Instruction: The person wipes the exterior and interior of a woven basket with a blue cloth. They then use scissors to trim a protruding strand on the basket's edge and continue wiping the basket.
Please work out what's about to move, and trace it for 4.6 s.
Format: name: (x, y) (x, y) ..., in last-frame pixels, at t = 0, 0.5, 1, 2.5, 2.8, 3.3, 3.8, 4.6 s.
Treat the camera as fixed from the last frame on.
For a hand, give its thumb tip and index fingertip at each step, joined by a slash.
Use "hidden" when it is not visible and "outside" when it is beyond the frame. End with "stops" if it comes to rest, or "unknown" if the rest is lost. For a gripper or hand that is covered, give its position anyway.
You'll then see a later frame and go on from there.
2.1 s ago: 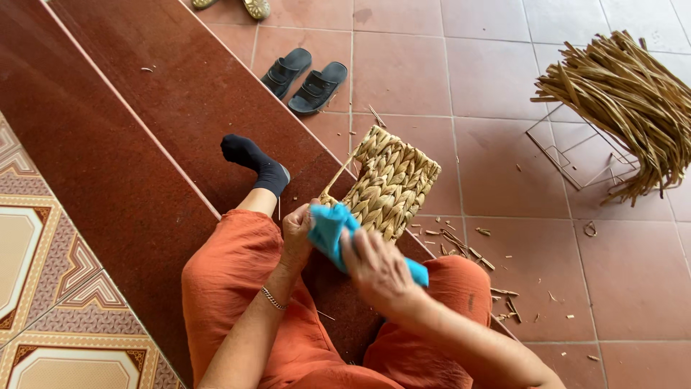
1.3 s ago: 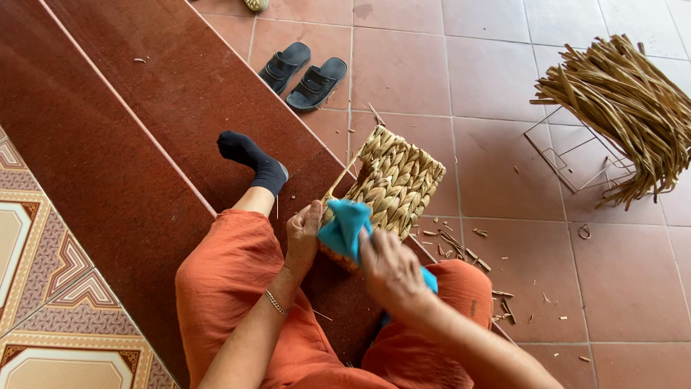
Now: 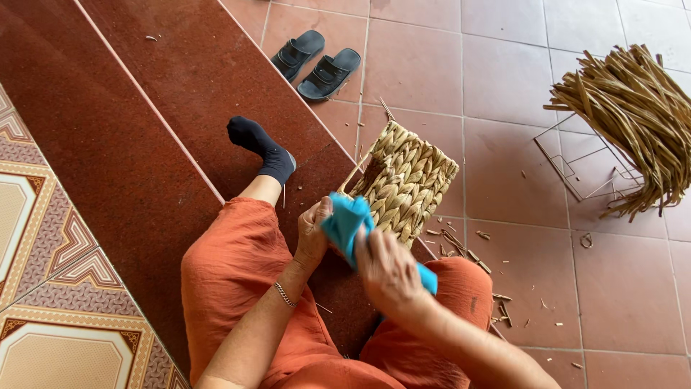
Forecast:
rectangular woven basket: (395, 189) (384, 204) (398, 200) (368, 217) (364, 216) (372, 202) (378, 185) (376, 192)
blue cloth: (354, 229) (428, 134) (418, 178) (402, 233) (441, 208) (380, 247) (475, 198) (481, 203)
left hand: (324, 199)/(327, 223) (329, 202)/(334, 219) (344, 196)/(349, 216) (304, 230)/(278, 210) (338, 267)/(328, 259) (317, 232)/(315, 222) (347, 216)/(341, 198) (391, 242)/(389, 240)
right hand: (375, 243)/(367, 219) (420, 158)/(438, 137) (418, 205)/(431, 190) (406, 249)/(412, 233) (433, 227)/(440, 214) (397, 268)/(387, 244) (473, 204)/(471, 201) (477, 209)/(480, 201)

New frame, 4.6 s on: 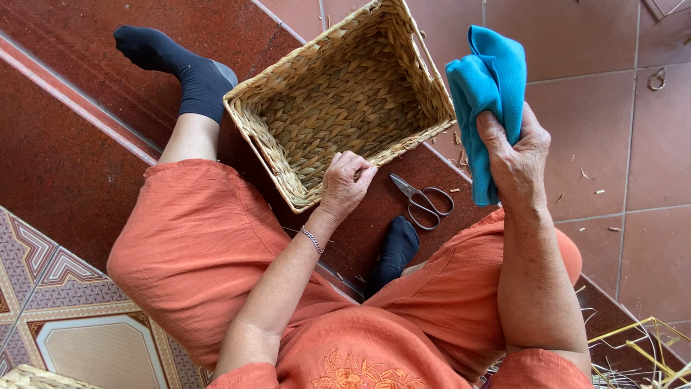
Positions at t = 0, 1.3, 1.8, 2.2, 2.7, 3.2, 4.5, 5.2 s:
blue cloth: (487, 103) (501, 113) (498, 113) (498, 111) (501, 113) (506, 114) (502, 119) (528, 133)
right hand: (481, 117)/(487, 98) (483, 122)/(491, 100) (482, 121)/(489, 103) (482, 120)/(491, 100) (485, 118)/(495, 98) (488, 119)/(498, 99) (482, 124)/(498, 101) (505, 129)/(523, 108)

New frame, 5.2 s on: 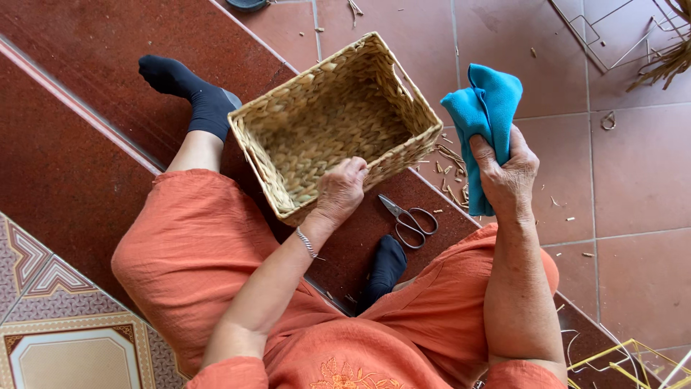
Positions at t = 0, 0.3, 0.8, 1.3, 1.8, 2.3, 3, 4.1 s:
rectangular woven basket: (336, 128) (356, 168) (354, 169) (354, 171) (353, 179) (357, 180) (352, 170) (346, 173)
blue cloth: (484, 121) (486, 109) (491, 100) (565, 170) (514, 266) (512, 274) (512, 274) hidden
metal scissors: (408, 220) (408, 220) (408, 220) (408, 220) (408, 220) (399, 224) (488, 219) (404, 198)
left hand: (365, 169)/(363, 168) (354, 164)/(355, 164) (351, 159)/(349, 159) (346, 157)/(346, 155) (325, 156)/(326, 151) (323, 158)/(323, 153) (348, 163)/(343, 161) (350, 175)/(347, 168)
right hand: (474, 137)/(487, 121) (473, 128)/(487, 112) (482, 121)/(493, 110) (550, 179)/(558, 170) (488, 272)/(512, 268) (408, 238)/(416, 225) (478, 221)/(492, 210) (399, 218)/(400, 178)

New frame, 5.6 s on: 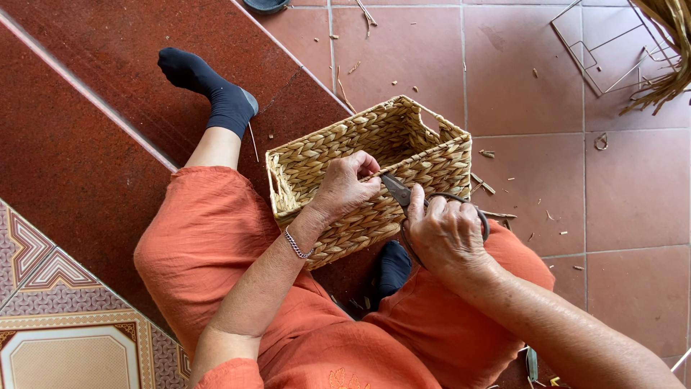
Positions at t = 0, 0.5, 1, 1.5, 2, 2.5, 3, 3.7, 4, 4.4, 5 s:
right hand: (423, 214)/(419, 186) (414, 220)/(427, 185) (419, 222)/(430, 185) (424, 207)/(423, 183) (413, 218)/(425, 186) (412, 228)/(424, 181) (424, 205)/(422, 184) (418, 222)/(423, 184) (423, 223)/(429, 185) (421, 225)/(427, 180) (416, 220)/(426, 179)

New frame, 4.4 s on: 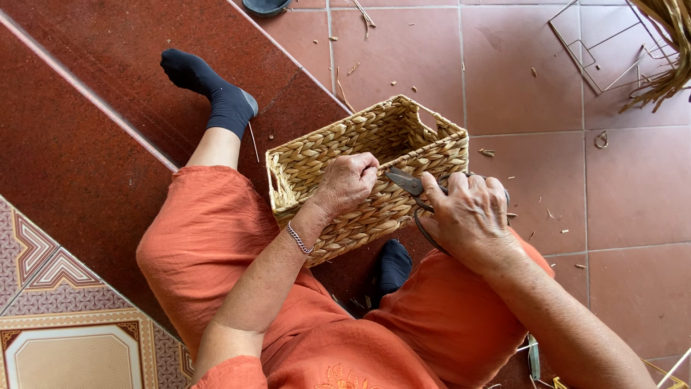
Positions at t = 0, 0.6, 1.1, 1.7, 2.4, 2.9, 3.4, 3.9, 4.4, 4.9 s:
metal scissors: (422, 192) (418, 194) (416, 196) (431, 191) (440, 183) (437, 180) (452, 138) (448, 140) (442, 131) (442, 129)
left hand: (374, 168)/(375, 170) (376, 169)/(377, 168) (376, 168)/(377, 169) (376, 173)/(378, 171) (370, 171)/(370, 168) (372, 175)/(371, 174) (367, 158)/(366, 158) (373, 159)/(373, 165) (372, 152)/(366, 153) (372, 151)/(373, 158)
right hand: (421, 219)/(425, 175) (415, 215)/(425, 173) (409, 216)/(424, 185) (430, 213)/(439, 178) (437, 200)/(445, 170) (434, 196)/(439, 165) (441, 163)/(451, 127) (447, 160)/(454, 127) (442, 153)/(449, 120) (441, 152)/(446, 119)

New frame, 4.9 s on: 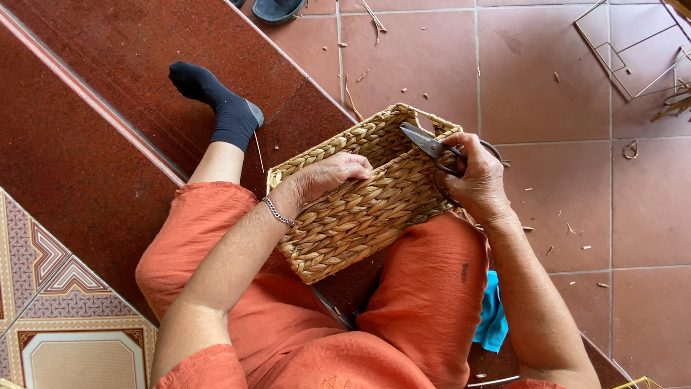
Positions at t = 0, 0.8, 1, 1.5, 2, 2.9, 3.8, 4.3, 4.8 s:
rectangular woven basket: (367, 191) (368, 190) (367, 192) (364, 192) (364, 192) (350, 157) (335, 162) (340, 156) (346, 152)
blue cloth: (491, 313) (491, 313) (491, 313) (491, 313) (491, 313) (507, 309) (395, 123) (371, 120) (247, 224)
metal scissors: (443, 153) (442, 145) (443, 146) (496, 213) hidden hidden hidden hidden hidden
left hand: (368, 175)/(370, 182) (358, 173)/(359, 174) (345, 180)/(344, 182) (335, 169)/(329, 174) (332, 159)/(323, 174) (277, 174)/(250, 149) (258, 192)/(258, 174) (256, 191)/(254, 173) (252, 191)/(256, 170)
right hand: (441, 178)/(447, 144) (441, 168)/(448, 135) (440, 169)/(448, 136) (485, 217)/(505, 203) (444, 263)/(452, 246) (477, 313)/(536, 308) (430, 144)/(424, 107) (420, 147)/(397, 117) (329, 222)/(301, 204)

